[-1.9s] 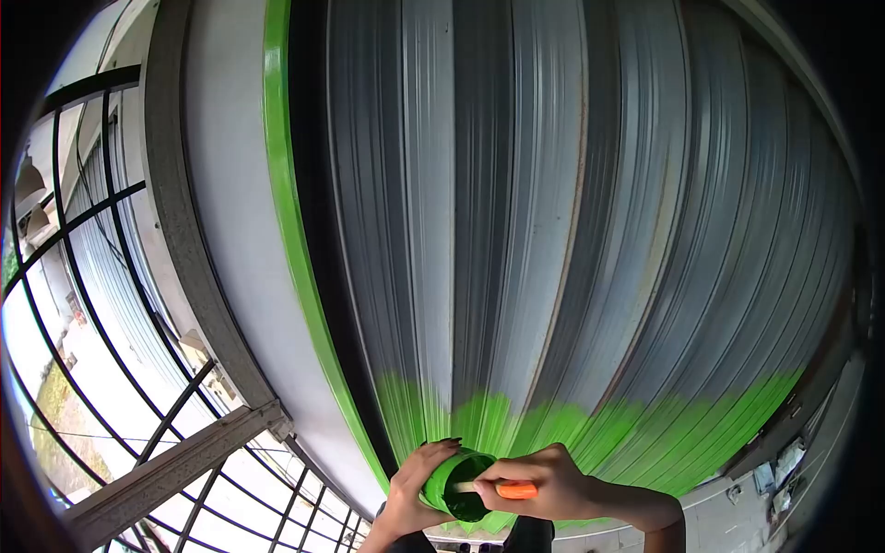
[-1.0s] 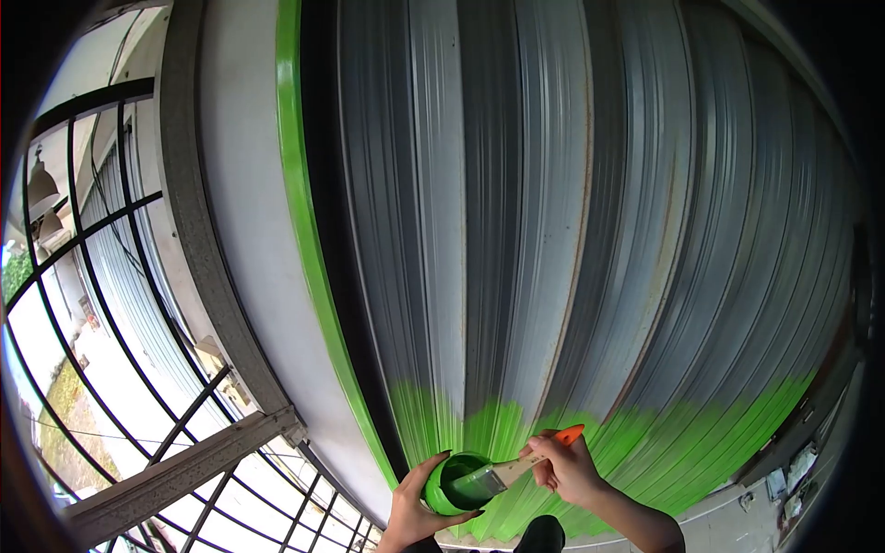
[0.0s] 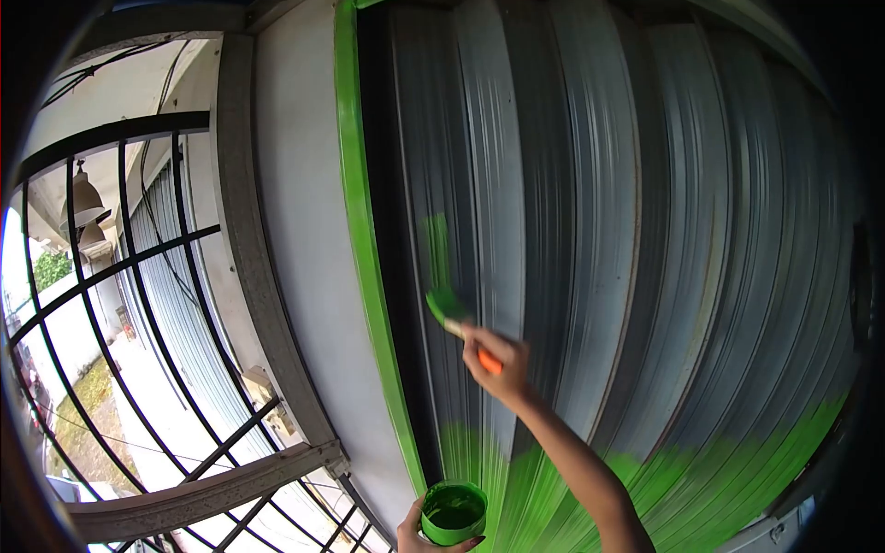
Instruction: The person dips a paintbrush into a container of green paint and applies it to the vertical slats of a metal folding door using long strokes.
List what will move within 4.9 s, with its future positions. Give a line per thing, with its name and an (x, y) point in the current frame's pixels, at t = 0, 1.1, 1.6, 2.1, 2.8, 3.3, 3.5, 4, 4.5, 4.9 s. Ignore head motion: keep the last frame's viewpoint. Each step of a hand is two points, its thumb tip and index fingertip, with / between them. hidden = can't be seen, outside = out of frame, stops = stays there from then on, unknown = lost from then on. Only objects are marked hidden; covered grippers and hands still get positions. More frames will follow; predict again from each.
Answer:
green paint container: (454, 514) (451, 526) (441, 530) (436, 528) (460, 525) (459, 528) (460, 528) (449, 518) (438, 533) (441, 534)
orange-handled paintbrush: (462, 332) (464, 408) (469, 369) (471, 469) (511, 529) (488, 535) (491, 532) (508, 495) (464, 417) (465, 461)
left hand: (475, 540)/(439, 494) (473, 552)/(440, 509) outside/(434, 515) (462, 551)/(429, 515) (464, 541)/(442, 499) (466, 543)/(455, 503) (466, 544)/(455, 502) (470, 538)/(431, 497) (464, 552)/(428, 517) outside/(429, 519)
right hand: (466, 341)/(465, 329) (466, 424)/(463, 413) (470, 374)/(468, 363) (472, 475)/(469, 467) (509, 531)/(507, 527) (474, 535)/(482, 531) (477, 532)/(485, 528) (540, 474)/(523, 484) (467, 432)/(467, 419) (463, 467)/(463, 460)

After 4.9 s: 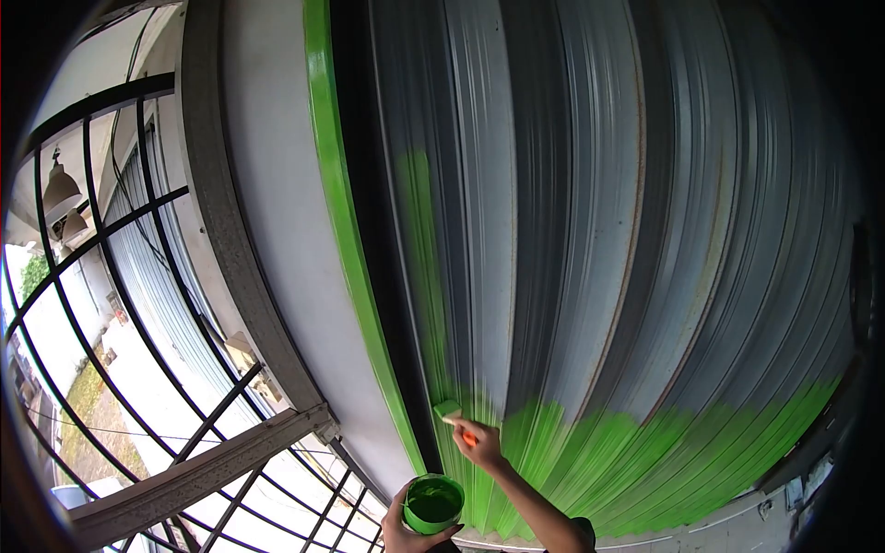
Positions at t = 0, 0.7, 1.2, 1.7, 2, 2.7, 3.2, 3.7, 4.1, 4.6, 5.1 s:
green paint container: (433, 505) (424, 506) (420, 509) (421, 509) (420, 511) stops
orange-handled paintbrush: (456, 422) (452, 433) (447, 341) (449, 434) (443, 350) (431, 377) (436, 440) (422, 364) (433, 408) (436, 414) (468, 314)
left hand: (460, 526)/(420, 488) (451, 527)/(412, 489) (447, 529)/(406, 492) (447, 530)/(408, 492) (447, 531)/(408, 494) (449, 533)/(405, 494) (447, 534)/(408, 495) (445, 537)/(403, 498) stops
right hand: (454, 429)/(454, 421) (451, 444)/(450, 433) (448, 358)/(447, 347) (448, 438)/(445, 431) (448, 358)/(446, 344) (426, 384)/(424, 374) (433, 446)/(429, 437) (424, 381)/(421, 371) (428, 411)/(426, 406) (436, 429)/(434, 421) (471, 331)/(472, 324)

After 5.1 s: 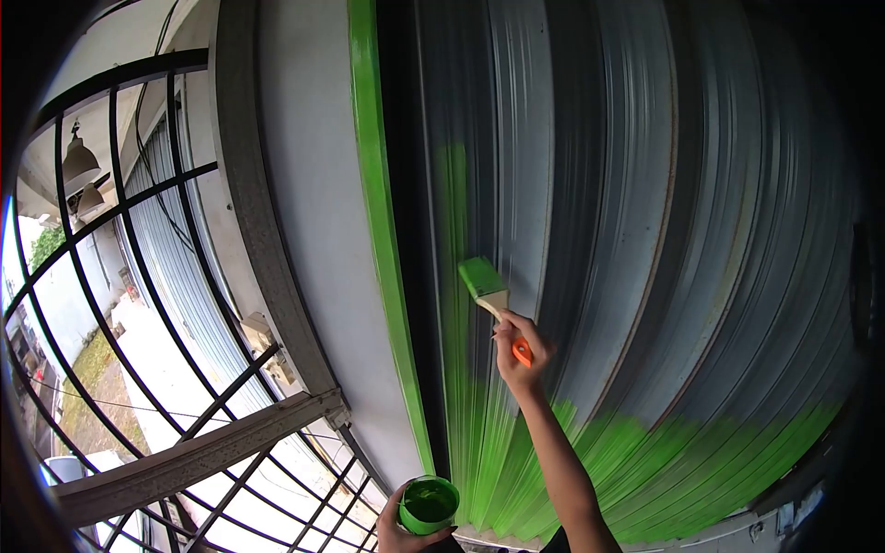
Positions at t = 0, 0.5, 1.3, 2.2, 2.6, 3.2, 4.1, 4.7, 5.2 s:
green paint container: (429, 506) (431, 505) (439, 507) (440, 508) (439, 508) (437, 506) (434, 505) (464, 480) (469, 490)
orange-handled paintbrush: (496, 307) (480, 418) (476, 425) (480, 408) (499, 314) (480, 361) (486, 410) (527, 477) (507, 491)
left hand: (453, 529)/(414, 488) (455, 528)/(415, 485) (462, 527)/(428, 486) (461, 529)/(426, 488) (463, 532)/(427, 492) (458, 528)/(423, 487) (456, 529)/(422, 487) (475, 503)/(450, 452) (470, 509)/(462, 461)
right hand: (498, 323)/(500, 317) (481, 423)/(479, 421) (477, 422)/(476, 421) (477, 411)/(478, 409) (500, 323)/(504, 319) (474, 356)/(480, 358) (486, 415)/(489, 413) (531, 473)/(532, 476) (494, 488)/(504, 487)

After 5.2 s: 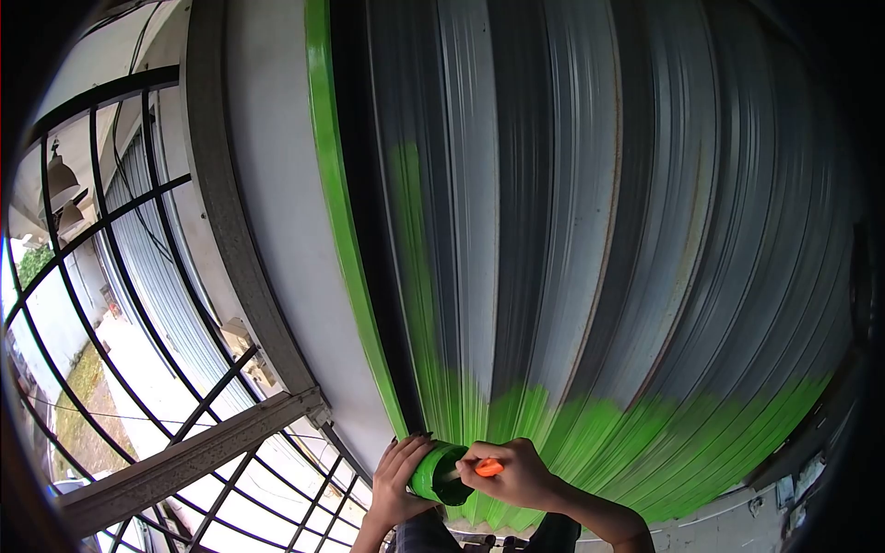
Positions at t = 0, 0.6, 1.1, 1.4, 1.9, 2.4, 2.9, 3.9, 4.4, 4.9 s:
green paint container: (440, 473) (434, 471) (425, 469) (420, 462) (409, 458) (404, 472) (410, 476) (411, 482) stops
orange-handled paintbrush: (473, 470) (481, 458) (480, 449) (475, 442) (470, 362) (436, 389) (431, 320) (443, 359) (432, 302) (433, 368)
left hand: (443, 492)/(430, 444) (447, 491)/(417, 447) (443, 488)/(407, 447) (443, 482)/(403, 442) (435, 478)/(392, 441) (430, 491)/(392, 457) (436, 495)/(396, 459) (435, 505)/(401, 467) stops
right hand: (459, 467)/(470, 467) (501, 428)/(491, 448) (506, 422)/(496, 439) (504, 416)/(494, 431) (494, 360)/(480, 360) (439, 403)/(439, 397) (429, 333)/(430, 324) (445, 371)/(445, 363) (429, 293)/(435, 299) (427, 375)/(428, 370)

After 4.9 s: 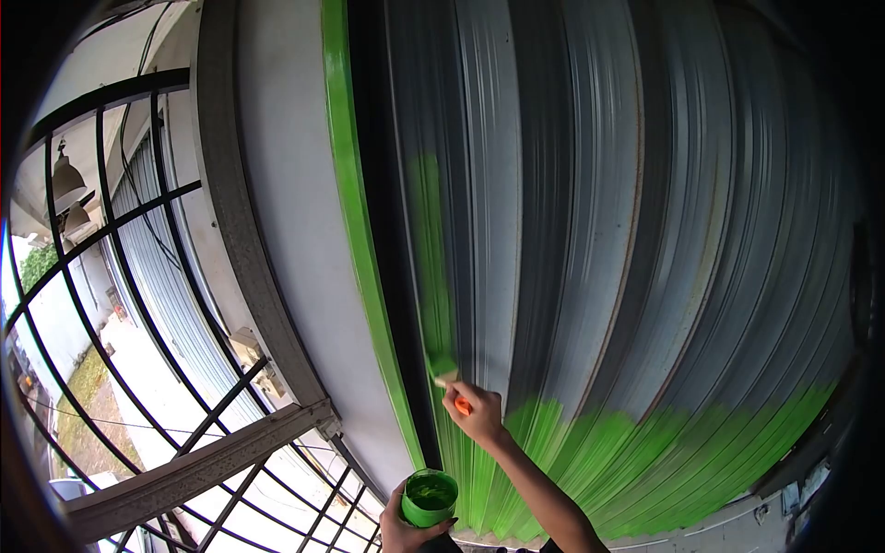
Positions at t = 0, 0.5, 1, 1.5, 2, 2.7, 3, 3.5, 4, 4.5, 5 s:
green paint container: (429, 499) (424, 498) (418, 504) (421, 505) (417, 506) (417, 507) (420, 508) (425, 510) (424, 508) (438, 495) (444, 459)
orange-handled paintbrush: (451, 384) (432, 256) (437, 429) (439, 379) (430, 354) (423, 356) (429, 396) (426, 293) (452, 409) (467, 365) (480, 341)
right hand: (445, 391)/(447, 386) (428, 264)/(432, 260) (432, 432)/(433, 423) (438, 398)/(439, 389) (428, 360)/(427, 353) (421, 364)/(422, 360) (427, 408)/(429, 402) (423, 297)/(432, 301) (449, 410)/(451, 408) (469, 380)/(471, 375) (484, 345)/(483, 347)

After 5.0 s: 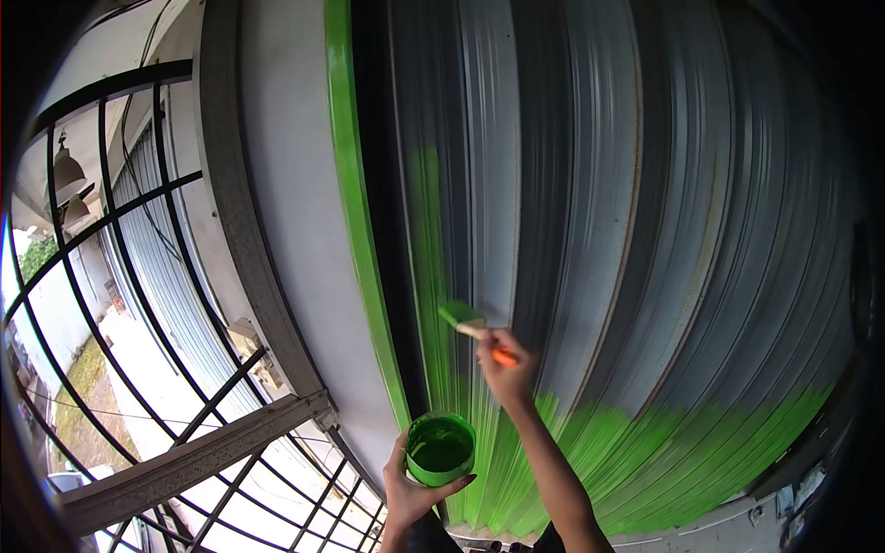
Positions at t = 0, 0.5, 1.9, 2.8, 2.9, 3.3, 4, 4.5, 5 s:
green paint container: (440, 449) (444, 464) (448, 468) (419, 480) (418, 479) (422, 483) (421, 484) (426, 485) (415, 490)
orange-handled paintbrush: (477, 332) (512, 449) (501, 449) (476, 369) (477, 368) (474, 439) (471, 438) (468, 347) (465, 424)
left hand: (470, 477)/(426, 428) (455, 487)/(422, 435) (460, 487)/(427, 442) (443, 501)/(402, 463) (444, 501)/(402, 462) (447, 504)/(406, 466) (445, 505)/(405, 466) (449, 507)/(410, 467) (439, 512)/(397, 472)
right hand: (481, 336)/(481, 338) (519, 434)/(521, 449) (531, 414)/(517, 435) (483, 380)/(478, 377) (486, 383)/(479, 379) (478, 442)/(473, 441) (477, 442)/(472, 442) (479, 362)/(470, 360) (469, 424)/(464, 425)

